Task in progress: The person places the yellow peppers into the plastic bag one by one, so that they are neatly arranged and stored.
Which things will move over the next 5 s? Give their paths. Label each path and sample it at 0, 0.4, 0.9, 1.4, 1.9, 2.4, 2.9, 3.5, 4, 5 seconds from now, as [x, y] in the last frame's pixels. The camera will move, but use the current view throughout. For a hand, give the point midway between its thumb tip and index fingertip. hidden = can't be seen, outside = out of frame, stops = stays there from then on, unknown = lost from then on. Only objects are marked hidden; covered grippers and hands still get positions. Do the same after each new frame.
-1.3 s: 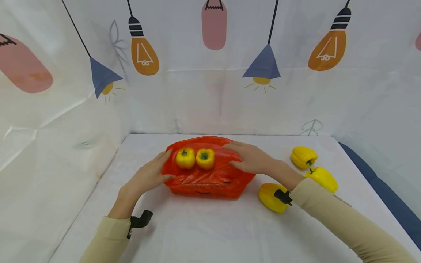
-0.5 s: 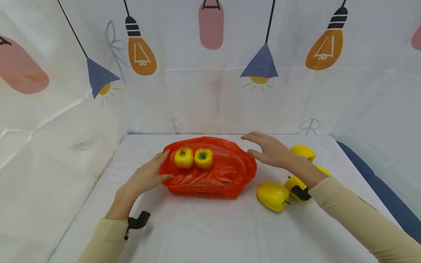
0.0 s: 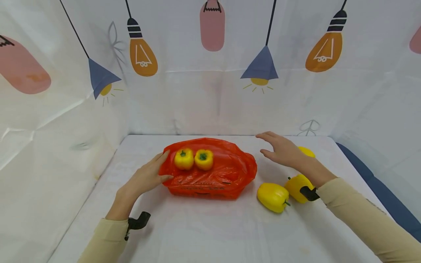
yellow bell pepper: [307, 153] [307, 153] [307, 153] [307, 153] [297, 156] [298, 156] [296, 155] [294, 152] [289, 149] [280, 145]
right hand: [261, 145] [273, 146] [288, 148] [296, 151] [302, 155] [302, 156] [301, 156] [298, 153] [294, 149] [283, 144]

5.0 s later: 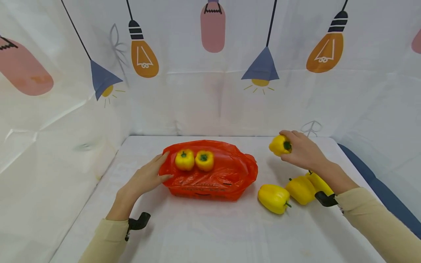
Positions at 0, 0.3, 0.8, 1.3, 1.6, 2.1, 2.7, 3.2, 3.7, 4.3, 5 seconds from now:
yellow bell pepper: [280, 145] [277, 146] [273, 144] [266, 146] [263, 146] [256, 146] [241, 147] [231, 152] [225, 157] stops
right hand: [284, 145] [280, 145] [273, 144] [264, 146] [260, 146] [251, 145] [237, 147] [229, 153] [223, 157] stops

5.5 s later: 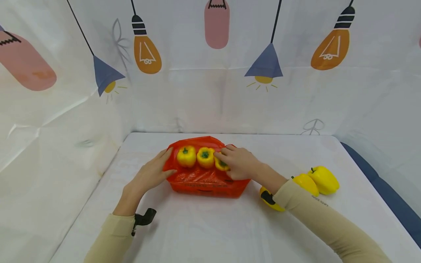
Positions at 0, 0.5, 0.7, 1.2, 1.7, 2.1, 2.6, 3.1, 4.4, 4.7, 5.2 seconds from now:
right hand: [221, 163] [220, 168] [220, 164] [222, 158] [222, 154] [222, 155] [222, 156] [227, 155] [258, 160] [266, 166] [274, 185]

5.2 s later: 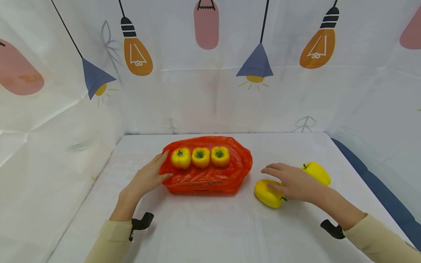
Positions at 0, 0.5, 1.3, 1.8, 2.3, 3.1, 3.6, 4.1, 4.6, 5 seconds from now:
yellow bell pepper: [269, 194] [269, 194] [270, 196] [273, 197] [272, 194] [268, 186] [266, 178] [264, 169] [258, 159] [250, 154]
right hand: [267, 182] [269, 198] [268, 203] [277, 201] [276, 197] [271, 187] [267, 178] [264, 170] [257, 160] [250, 155]

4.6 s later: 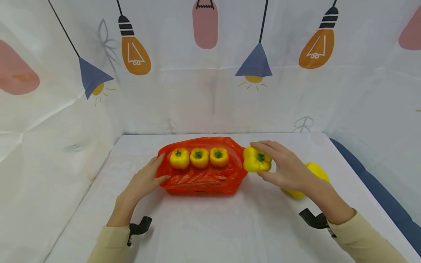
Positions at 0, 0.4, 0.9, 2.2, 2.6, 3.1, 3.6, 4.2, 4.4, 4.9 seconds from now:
yellow bell pepper: [257, 159] [250, 155] [238, 153] [213, 166] [204, 170] [194, 171] [184, 173] [178, 172] stops
right hand: [256, 161] [249, 156] [236, 154] [210, 167] [201, 172] [190, 172] [180, 175] [174, 175] stops

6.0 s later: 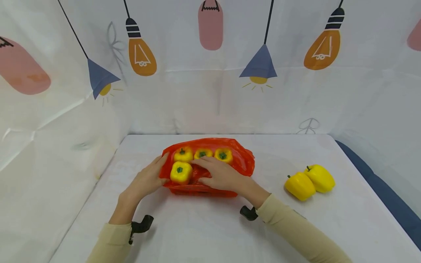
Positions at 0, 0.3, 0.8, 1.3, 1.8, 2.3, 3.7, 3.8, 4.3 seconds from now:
right hand: [195, 173] [200, 175] [211, 176] [230, 165] [246, 158] [266, 154] [291, 180] [291, 181] [289, 187]

